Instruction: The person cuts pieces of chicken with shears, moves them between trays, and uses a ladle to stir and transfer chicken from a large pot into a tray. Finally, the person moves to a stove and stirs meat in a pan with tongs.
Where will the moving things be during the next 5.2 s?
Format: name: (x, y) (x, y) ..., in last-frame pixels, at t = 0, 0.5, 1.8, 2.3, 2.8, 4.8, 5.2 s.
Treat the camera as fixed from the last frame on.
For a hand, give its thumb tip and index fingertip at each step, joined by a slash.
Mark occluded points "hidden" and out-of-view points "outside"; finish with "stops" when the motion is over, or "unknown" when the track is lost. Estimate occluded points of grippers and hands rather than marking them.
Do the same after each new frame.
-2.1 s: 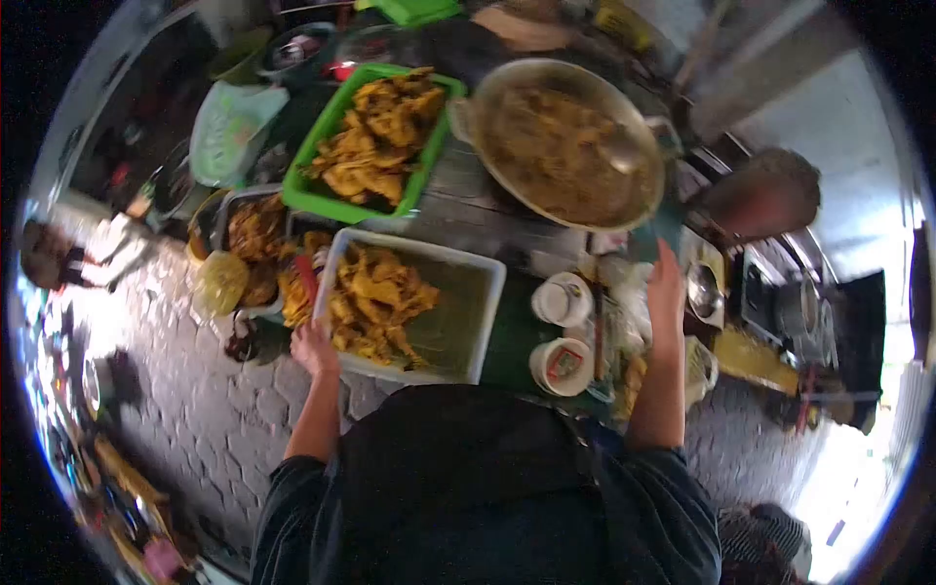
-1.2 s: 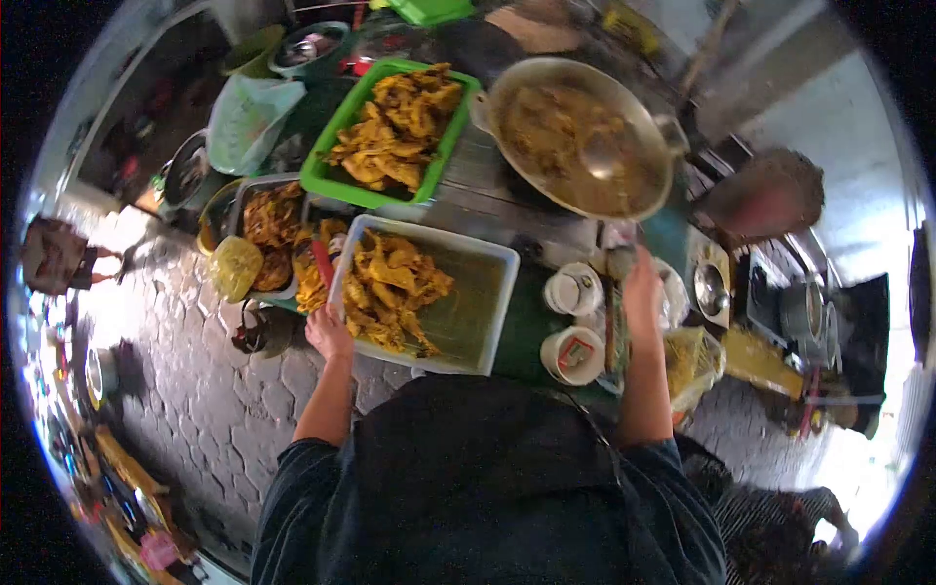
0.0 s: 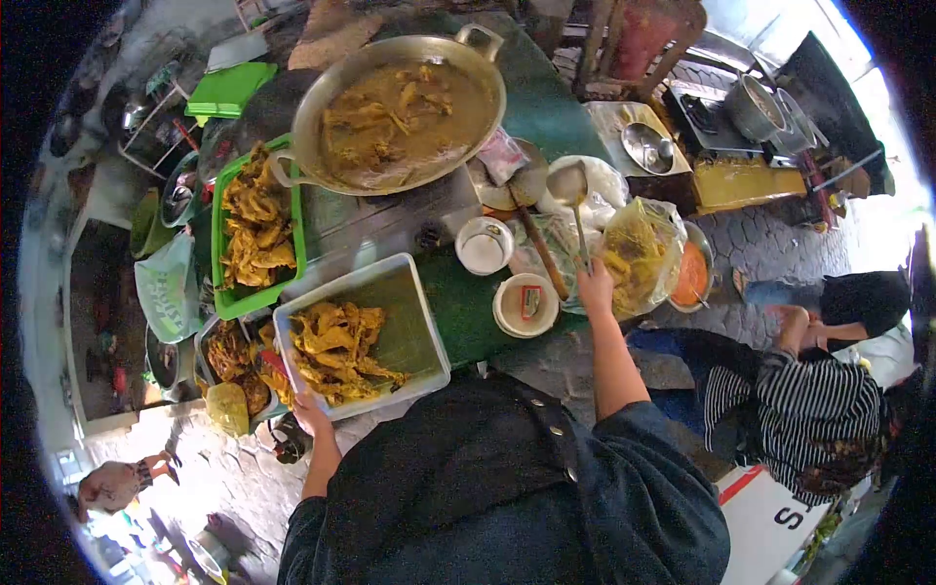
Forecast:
metal ladle: (575, 209) (550, 211) stops
white plastic tray of chicken: (361, 336) (372, 342) (404, 338) (406, 330) (400, 330) (376, 334) (376, 334)
metal tongs: hidden hidden hidden hidden (305, 393) (382, 313) (439, 296)
left hand: (298, 392)/(303, 397) (291, 387)/(297, 391) (313, 380)/(320, 389) (322, 395)/(326, 400) (290, 430)/(299, 437) (288, 394)/(287, 391) (294, 363)/(288, 364)
right hand: (581, 267)/(592, 258) (525, 269)/(522, 250) (454, 311)/(460, 301) (449, 307)/(457, 297) (441, 301)/(448, 293) (409, 364)/(403, 326) (465, 335)/(462, 310)

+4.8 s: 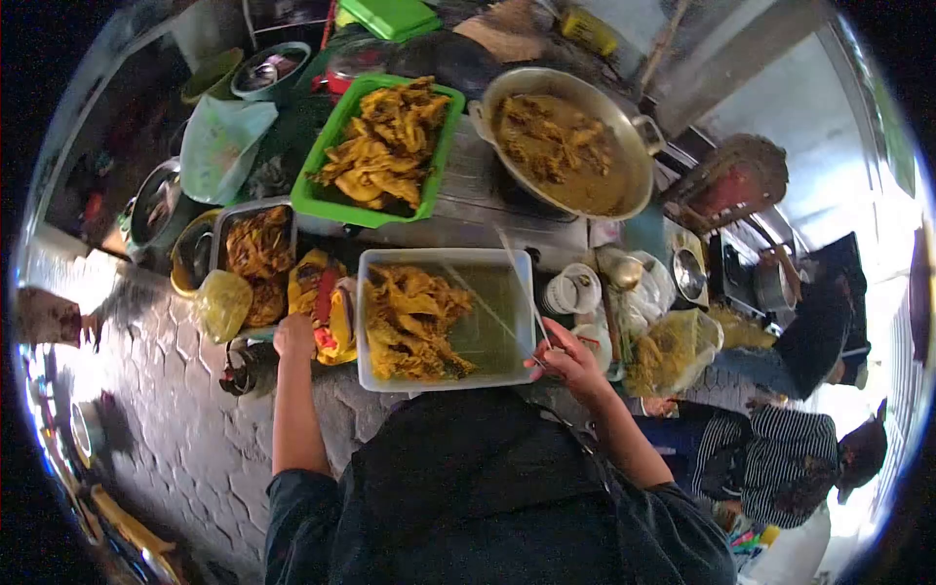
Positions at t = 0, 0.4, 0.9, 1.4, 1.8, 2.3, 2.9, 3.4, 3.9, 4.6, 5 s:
metal tongs: (512, 300) (532, 310) (524, 324) stops
red-handled shears: (323, 292) (330, 285) (305, 303) (412, 319) (427, 320) (438, 323) (442, 318) (451, 291) (448, 296) (455, 304) (457, 305)
left hand: (313, 326)/(311, 322) (332, 298)/(319, 295) (300, 318)/(295, 311) (395, 367)/(392, 343) (421, 355)/(418, 331) (429, 357)/(431, 339) (431, 351)/(433, 330) (437, 335)/(433, 314) (440, 332)/(435, 311) (448, 342)/(446, 319) (448, 342)/(444, 318)
right hand: (547, 354)/(541, 320) (554, 352)/(556, 331) (535, 345)/(546, 322) (426, 311)/(413, 315) (437, 303)/(428, 308) (452, 291)/(452, 300) (458, 287)/(453, 295) (453, 328)/(458, 308) (456, 335)/(456, 312) (456, 330)/(471, 320) (458, 337)/(472, 322)

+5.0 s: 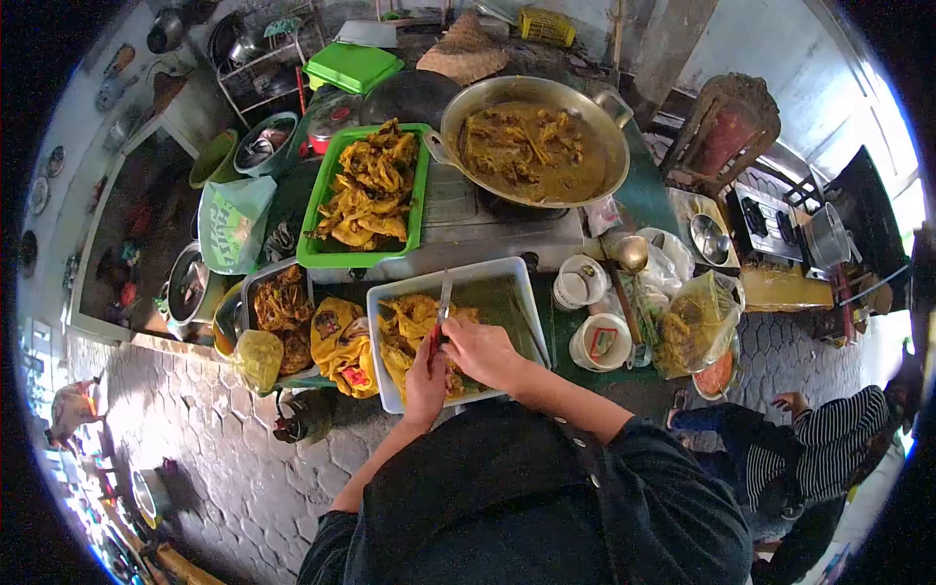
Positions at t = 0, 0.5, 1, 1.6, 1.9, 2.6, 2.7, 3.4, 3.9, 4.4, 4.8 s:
white plastic tray of chicken: (458, 331) (458, 331) (458, 331) (458, 331) (458, 331) (459, 335) (457, 335) (439, 339) (435, 338) (436, 337) (427, 338)
metal tongs: (529, 325) (529, 325) (529, 325) (529, 325) (529, 325) (529, 325) (529, 325) (529, 325) (529, 325) (579, 325) (646, 251)
red-handled shears: (440, 319) (444, 316) (457, 316) (447, 327) (445, 330) (580, 323) (575, 347) (546, 344) (544, 333) (542, 345) (542, 345)
left hand: (442, 355)/(437, 334) (439, 359)/(437, 336) (449, 357)/(444, 335) (437, 364)/(436, 340) (439, 367)/(436, 345) (388, 348)/(379, 335) (368, 353)/(358, 347) (359, 353)/(355, 355) (359, 355)/(360, 357) (354, 356)/(359, 356) (342, 380)/(344, 374)
right hand: (443, 347)/(453, 331) (452, 345)/(457, 337) (458, 353)/(465, 341) (444, 354)/(453, 345) (445, 354)/(453, 349) (573, 345)/(584, 333) (574, 356)/(585, 343) (547, 344)/(558, 326) (540, 357)/(542, 346) (611, 359)/(599, 355) (662, 303)/(648, 295)

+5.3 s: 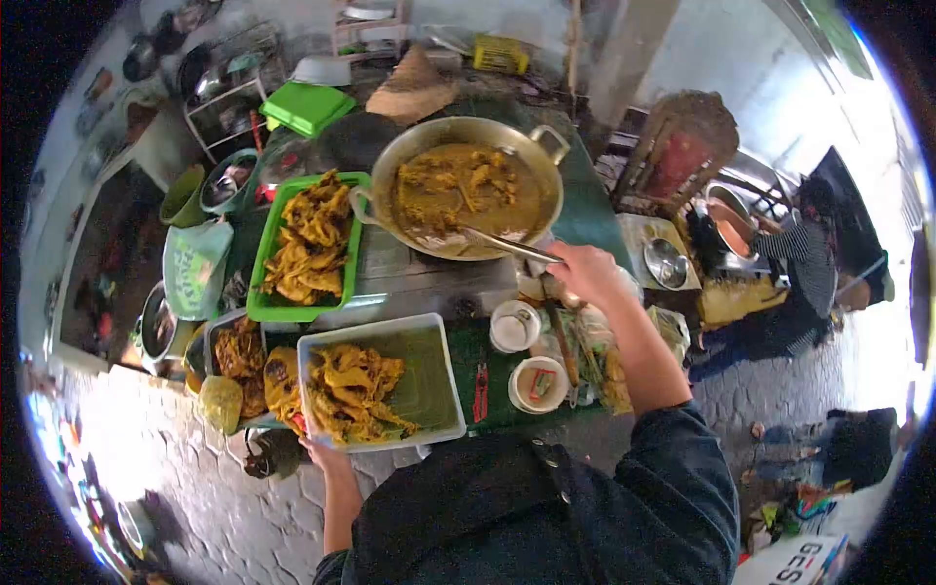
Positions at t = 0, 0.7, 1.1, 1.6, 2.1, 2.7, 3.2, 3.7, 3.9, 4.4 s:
metal tongs: (507, 244) (467, 225) (479, 228) (487, 220) (508, 222) (501, 237) (492, 225) (482, 224) (471, 228) (500, 195)
left hand: (297, 437)/(309, 417) (322, 474)/(336, 470) (331, 491)/(343, 500) (327, 471)/(335, 478) (334, 490)/(342, 493) (335, 477)/(342, 480) (338, 487)/(349, 493) stops
right hand: (555, 266)/(553, 253) (500, 224)/(480, 214) (509, 236)/(496, 217) (519, 237)/(516, 220) (551, 240)/(549, 223) (535, 242)/(536, 251) (547, 237)/(534, 220) (538, 238)/(522, 219) (524, 236)/(511, 217) (538, 209)/(536, 188)

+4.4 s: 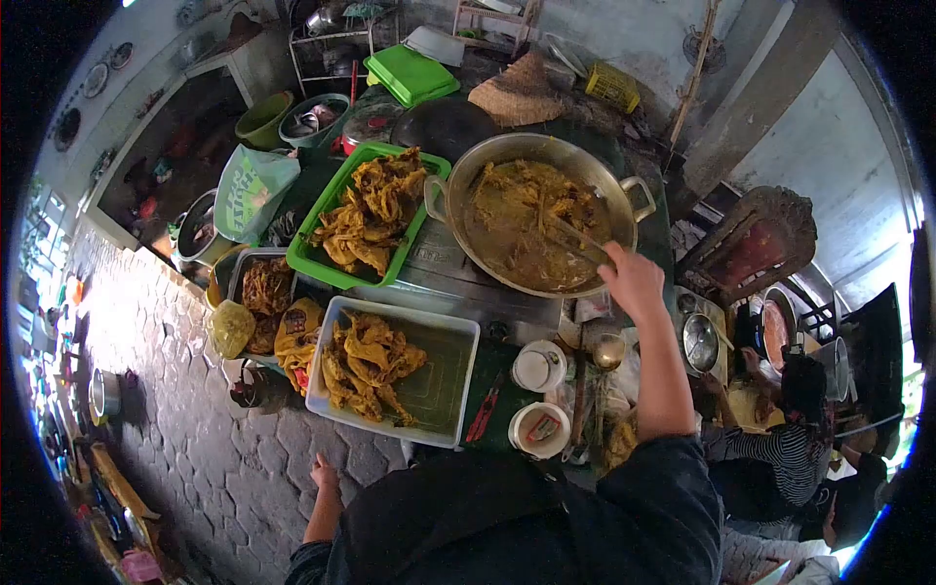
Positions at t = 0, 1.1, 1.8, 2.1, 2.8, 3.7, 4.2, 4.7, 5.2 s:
metal tongs: (576, 241) (559, 212) (612, 217) (585, 219) (569, 206) (628, 267) (602, 258) (613, 228) (605, 200)
left hand: (316, 451)/(323, 459) (323, 450)/(328, 457) (320, 459)/(326, 467) (315, 430)/(320, 436) (316, 442)/(318, 447) (321, 428)/(325, 437) (325, 430)/(328, 437) (328, 431)/(328, 435) (328, 438)/(325, 440)
right hand: (607, 266)/(613, 244) (583, 229)/(594, 213) (627, 245)/(640, 231) (598, 255)/(607, 234) (608, 220)/(601, 213) (666, 292)/(669, 289) (629, 275)/(632, 262) (636, 247)/(645, 233) (623, 213)/(629, 202)

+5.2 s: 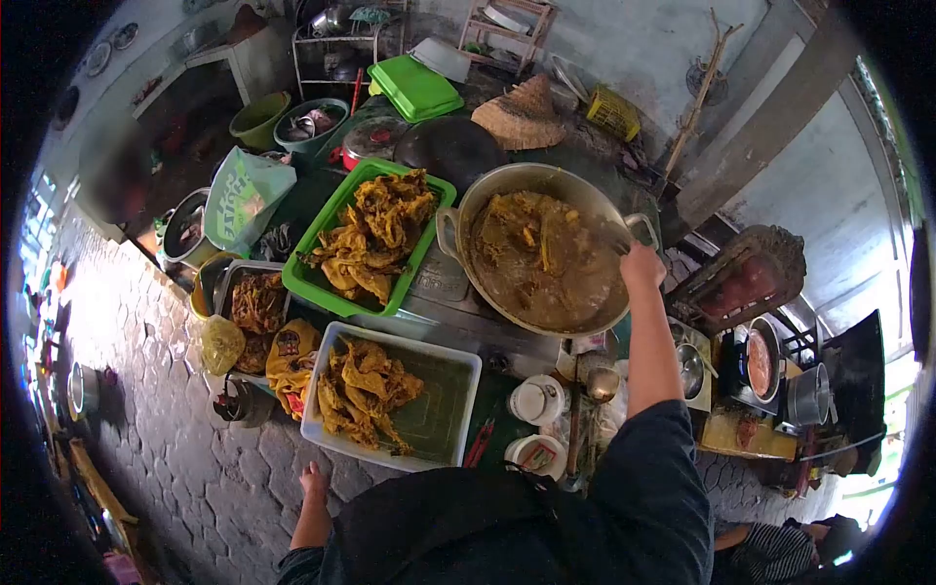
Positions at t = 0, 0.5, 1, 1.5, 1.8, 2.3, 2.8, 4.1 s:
metal tongs: (614, 241) (581, 219) (563, 227) (538, 211) (503, 224) (541, 242) (578, 278) (584, 321)
left hand: (319, 462)/(315, 463) (312, 451)/(314, 456) (313, 468)/(313, 474) (310, 451)/(313, 457) (314, 463)/(315, 470) (310, 460)/(313, 465) (237, 355)/(232, 348) (519, 199)/(526, 201)
right hand: (632, 256)/(638, 244) (594, 233)/(603, 218) (584, 242)/(586, 234) (561, 230)/(570, 212) (527, 244)/(527, 228) (555, 250)/(562, 239) (598, 302)/(610, 285) (585, 381)/(610, 358)

